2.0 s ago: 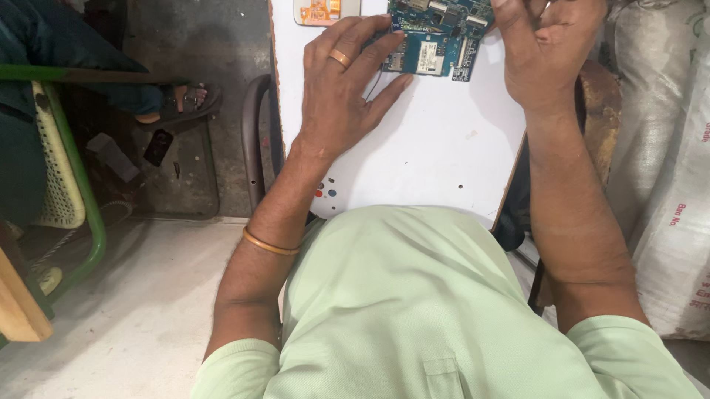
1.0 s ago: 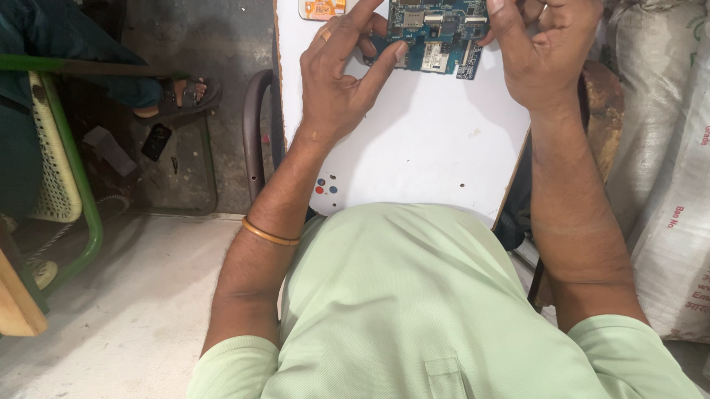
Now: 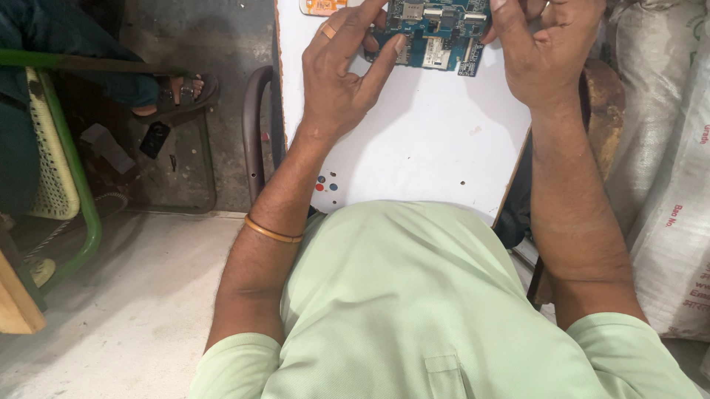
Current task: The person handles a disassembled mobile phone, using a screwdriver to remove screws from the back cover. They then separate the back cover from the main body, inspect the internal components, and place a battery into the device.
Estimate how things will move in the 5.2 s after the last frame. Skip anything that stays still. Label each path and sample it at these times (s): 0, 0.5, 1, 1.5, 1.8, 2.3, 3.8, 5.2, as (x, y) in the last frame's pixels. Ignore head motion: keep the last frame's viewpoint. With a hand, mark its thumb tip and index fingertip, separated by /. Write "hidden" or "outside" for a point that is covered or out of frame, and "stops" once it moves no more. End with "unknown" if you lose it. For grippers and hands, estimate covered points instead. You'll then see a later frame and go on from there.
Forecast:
square blue circuit board: (438, 9) (439, 10) (439, 12) (440, 18) (438, 18) (413, 10) (435, 20) (420, 14)
orange screwdriver: hidden hidden (495, 10) (486, 9) (486, 6) (539, 3) outside outside
left hand: (401, 41)/outside (405, 47)/outside (411, 50)/(402, 1) (417, 54)/(416, 9) (417, 54)/(414, 9) (359, 26)/(362, 1) (407, 62)/(407, 14) (386, 46)/outside
right hand: outside outside (478, 28)/(498, 16) (469, 22)/(486, 13) (467, 17)/(479, 5) outside (428, 48)/outside (434, 68)/outside

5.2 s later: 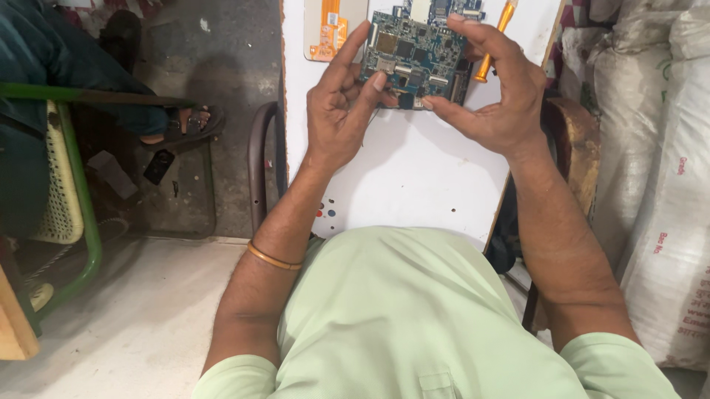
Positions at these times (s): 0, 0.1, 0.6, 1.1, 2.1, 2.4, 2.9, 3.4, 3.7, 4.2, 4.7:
square blue circuit board: (413, 55) (414, 55) (417, 51) (415, 51) (416, 50) (413, 50) (416, 52) stops
orange screwdriver: (497, 37) (495, 38) (495, 44) (492, 53) (492, 55) (494, 55) (496, 57) (503, 51) stops
right hand: (425, 100)/(466, 31) (425, 101)/(466, 31) (425, 98)/(467, 28) (425, 99)/(465, 34) (416, 98)/(463, 27) (416, 95)/(466, 23) (414, 99)/(464, 17) (428, 88)/(476, 29) (431, 87)/(476, 31) (430, 86)/(478, 24) (425, 88)/(470, 27)

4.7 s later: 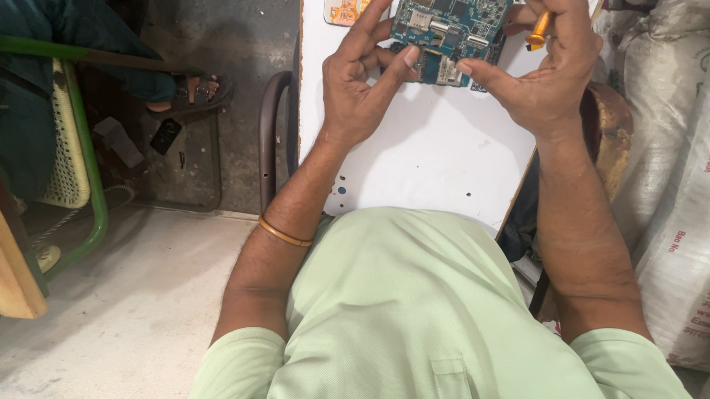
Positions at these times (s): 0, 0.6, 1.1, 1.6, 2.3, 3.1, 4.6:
square blue circuit board: (449, 17) (441, 25) (443, 26) (443, 25) (448, 35) (390, 43) (418, 74)
narrow teal circuit board: (433, 70) (431, 73) (432, 74) (435, 73) (420, 75) (430, 39) (409, 95)
orange screwdriver: (543, 23) (532, 23) (535, 23) (537, 22) (551, 30) (543, 32) outside
left hand: (409, 56)/outside (413, 58)/outside (416, 60)/outside (423, 68)/outside (439, 81)/outside (406, 53)/(415, 16) (394, 93)/(402, 65)
right hand: (452, 64)/outside (457, 62)/outside (454, 56)/outside (459, 59)/outside (466, 76)/outside (546, 40)/outside (447, 49)/outside

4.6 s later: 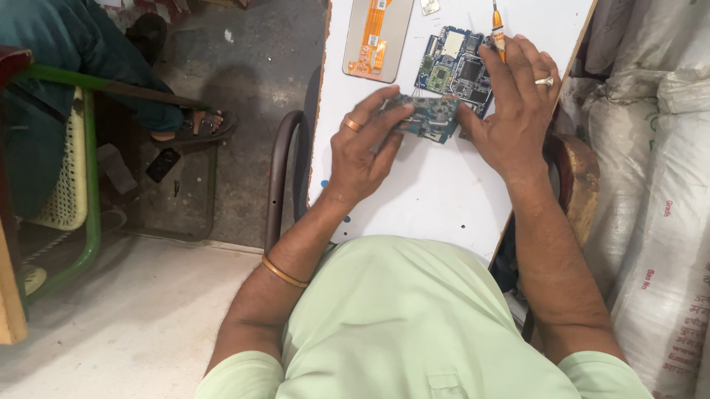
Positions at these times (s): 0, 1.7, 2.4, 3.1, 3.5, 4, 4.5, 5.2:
square blue circuit board: (428, 115) (456, 118) stops
narrow teal circuit board: (419, 132) (409, 164) stops
orange screwdriver: (498, 33) (493, 79) stops
yellow mobile phone: hidden (512, 18) (407, 105) (396, 110) (396, 113) (401, 118) stops
left hand: (400, 131)/(410, 109) (417, 135)/(410, 103) (382, 107)/(391, 82) (408, 121)/(370, 65) (407, 123)/(374, 64) (414, 130)/(385, 68) (413, 131)/(385, 70) (410, 118)/(395, 68)
right hand: (445, 99)/(482, 46) outside (445, 151)/(438, 107) (429, 155)/(428, 130) (423, 161)/(423, 132) (421, 167)/(419, 133) (428, 159)/(424, 135) (411, 169)/(425, 140)

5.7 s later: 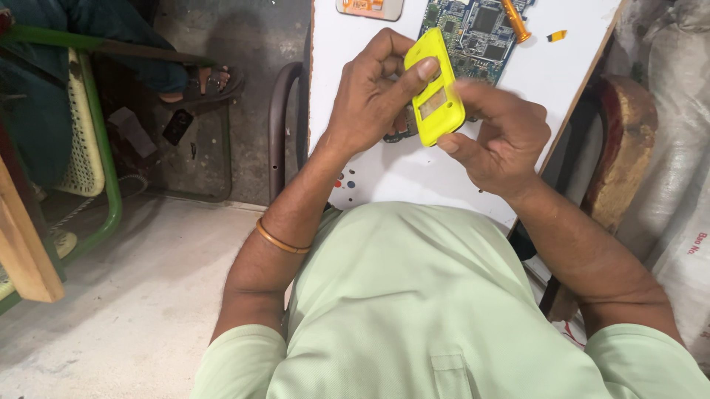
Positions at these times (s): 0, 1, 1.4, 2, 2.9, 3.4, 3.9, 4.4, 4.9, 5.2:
yellow mobile phone: (434, 88) (440, 94) (437, 91) (462, 89) (441, 106) (438, 96) (437, 89) (409, 90) (403, 118) (403, 120)
left hand: (431, 65)/(423, 63) (425, 52)/(418, 79) (419, 53)/(417, 58) (428, 74)/(404, 104) (431, 141)/(442, 76) (426, 127)/(428, 59) (425, 114)/(414, 51) (422, 88)/(400, 30) (438, 149)/(419, 65) (438, 150)/(423, 70)
right hand: (444, 140)/(468, 83) (474, 123)/(463, 87) (457, 114)/(451, 97) (463, 121)/(488, 61) (463, 138)/(455, 75) (472, 127)/(456, 82) (458, 122)/(459, 87) (428, 135)/(410, 134) (444, 124)/(436, 100) (439, 127)/(434, 107)

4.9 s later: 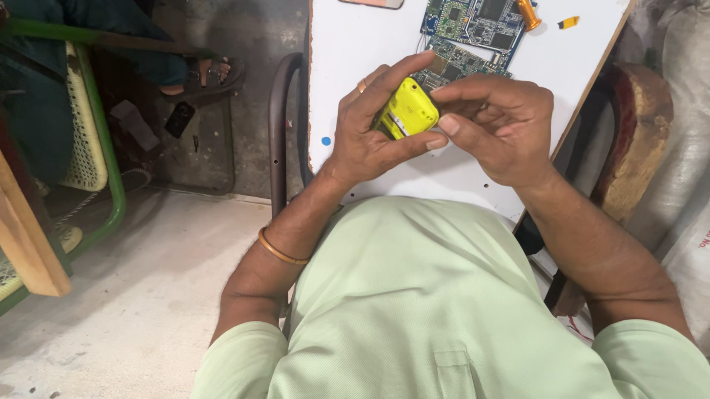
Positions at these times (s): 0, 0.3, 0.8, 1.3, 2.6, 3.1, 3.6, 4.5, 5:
square blue circuit board: (457, 64) (457, 64) (457, 64) (457, 64) (457, 64) (457, 64) (457, 64) (457, 64) (437, 110)
narrow teal circuit board: (428, 121) (428, 121) (428, 121) (428, 121) (428, 121) (428, 121) (428, 121) (428, 121) (399, 128)
yellow mobile phone: (407, 111) (407, 113) (406, 121) (408, 123) (405, 120) (407, 120) (410, 122) (386, 119) (365, 104)
left hand: (443, 143)/(425, 56) (442, 144)/(428, 61) (436, 144)/(427, 90) (435, 143)/(429, 95) (438, 137)/(427, 65) (439, 142)/(430, 81) (443, 148)/(433, 87) (385, 85)/(400, 52) (347, 71)/(362, 41)
right hand: (449, 117)/(442, 92) (444, 120)/(439, 99) (439, 137)/(459, 121) (439, 137)/(458, 129) (451, 113)/(442, 92) (446, 115)/(445, 98) (449, 117)/(449, 103) (457, 103)/(451, 95) (417, 174)/(408, 152)

